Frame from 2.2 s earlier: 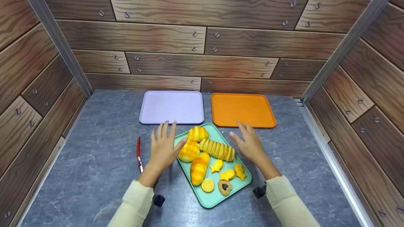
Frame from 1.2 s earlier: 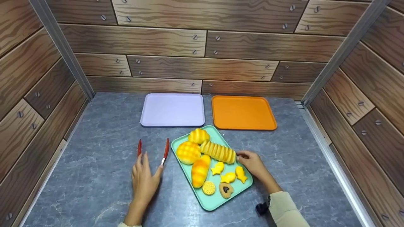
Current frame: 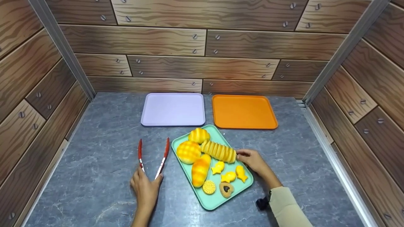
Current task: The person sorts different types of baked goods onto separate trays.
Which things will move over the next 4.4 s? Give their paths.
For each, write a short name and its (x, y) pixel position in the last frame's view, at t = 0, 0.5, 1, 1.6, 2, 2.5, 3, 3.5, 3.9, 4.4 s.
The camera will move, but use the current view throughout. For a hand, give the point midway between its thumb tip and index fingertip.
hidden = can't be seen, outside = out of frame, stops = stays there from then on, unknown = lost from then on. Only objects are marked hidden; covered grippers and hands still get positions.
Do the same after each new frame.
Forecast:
red-tipped metal tongs: (152, 164) (152, 164) (150, 163) (149, 162) (158, 162) (164, 165) (166, 166) (168, 163) stops
left hand: (158, 172) (157, 171) (155, 170) (154, 170) (161, 170) (164, 173) (167, 172) stops

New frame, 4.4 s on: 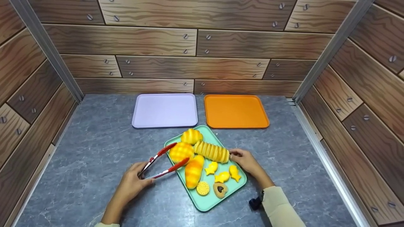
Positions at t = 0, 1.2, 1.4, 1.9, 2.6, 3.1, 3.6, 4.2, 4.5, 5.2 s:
red-tipped metal tongs: (160, 164) (150, 154) (147, 150) (139, 136) (136, 131) (136, 130) (143, 140) (161, 154) (167, 152) (168, 150)
round crosshatched bun: (181, 152) (171, 140) (166, 134) (153, 120) (146, 116) stops
left hand: (160, 172) (151, 163) (148, 158) (143, 146) (138, 141) (140, 141) (146, 150) (161, 161) (166, 160) (167, 155)

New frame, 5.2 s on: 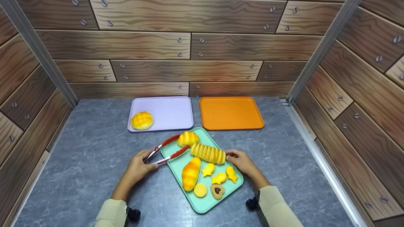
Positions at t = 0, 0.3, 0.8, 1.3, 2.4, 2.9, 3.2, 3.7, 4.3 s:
red-tipped metal tongs: (164, 153) (165, 152) (164, 152) (157, 145) (134, 120) (132, 118) (131, 118) (129, 118) (136, 127)
small striped croissant roll: (188, 139) (189, 139) (188, 139) (182, 131) (146, 102) (144, 101) (144, 102) (144, 106) (144, 106)
left hand: (164, 158) (164, 158) (163, 158) (158, 153) (138, 130) (136, 127) (135, 127) (134, 128) (139, 137)

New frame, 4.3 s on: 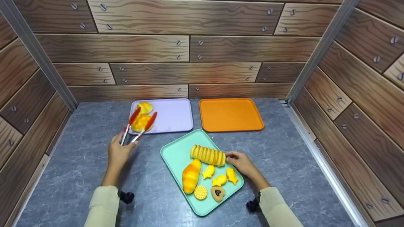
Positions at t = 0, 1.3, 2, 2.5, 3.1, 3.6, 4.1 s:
red-tipped metal tongs: (136, 129) (174, 155) (179, 154) (179, 155) (176, 154) (171, 152) (162, 147)
ridged bread loaf: (208, 156) (208, 156) (208, 156) (208, 155) (205, 153) (199, 149) (189, 138)
left hand: (139, 140) (172, 160) (178, 157) (178, 158) (175, 158) (171, 158) (163, 154)

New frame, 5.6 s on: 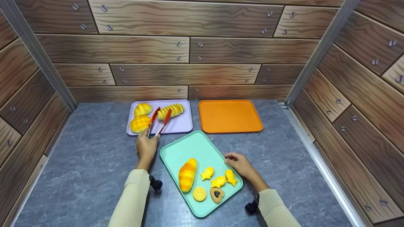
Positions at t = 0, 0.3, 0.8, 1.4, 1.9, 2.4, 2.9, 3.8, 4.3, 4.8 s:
red-tipped metal tongs: (157, 125) (157, 125) (157, 124) (157, 135) (161, 154) (166, 175) (171, 188) (172, 186) (172, 183) (167, 163)
long orange croissant: (187, 175) (187, 175) (187, 175) (187, 175) (187, 175) (187, 175) (187, 175) (187, 173) (188, 172) (183, 153)
left hand: (161, 134) (162, 134) (160, 134) (159, 145) (161, 163) (166, 183) (170, 196) (169, 194) (170, 192) (166, 173)

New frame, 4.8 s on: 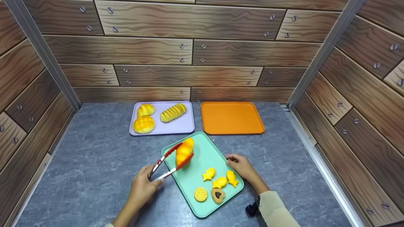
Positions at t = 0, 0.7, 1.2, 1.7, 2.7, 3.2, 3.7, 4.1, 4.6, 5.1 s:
red-tipped metal tongs: (169, 163) (166, 142) (168, 135) (168, 130) (168, 128) (174, 137) (180, 155) (184, 170) (186, 181) (186, 176)
long orange croissant: (184, 153) (179, 132) (182, 126) (180, 122) stops
left hand: (167, 173) (166, 151) (169, 142) (171, 138) (168, 136) (173, 144) (179, 161) (182, 174) (185, 183) (185, 179)

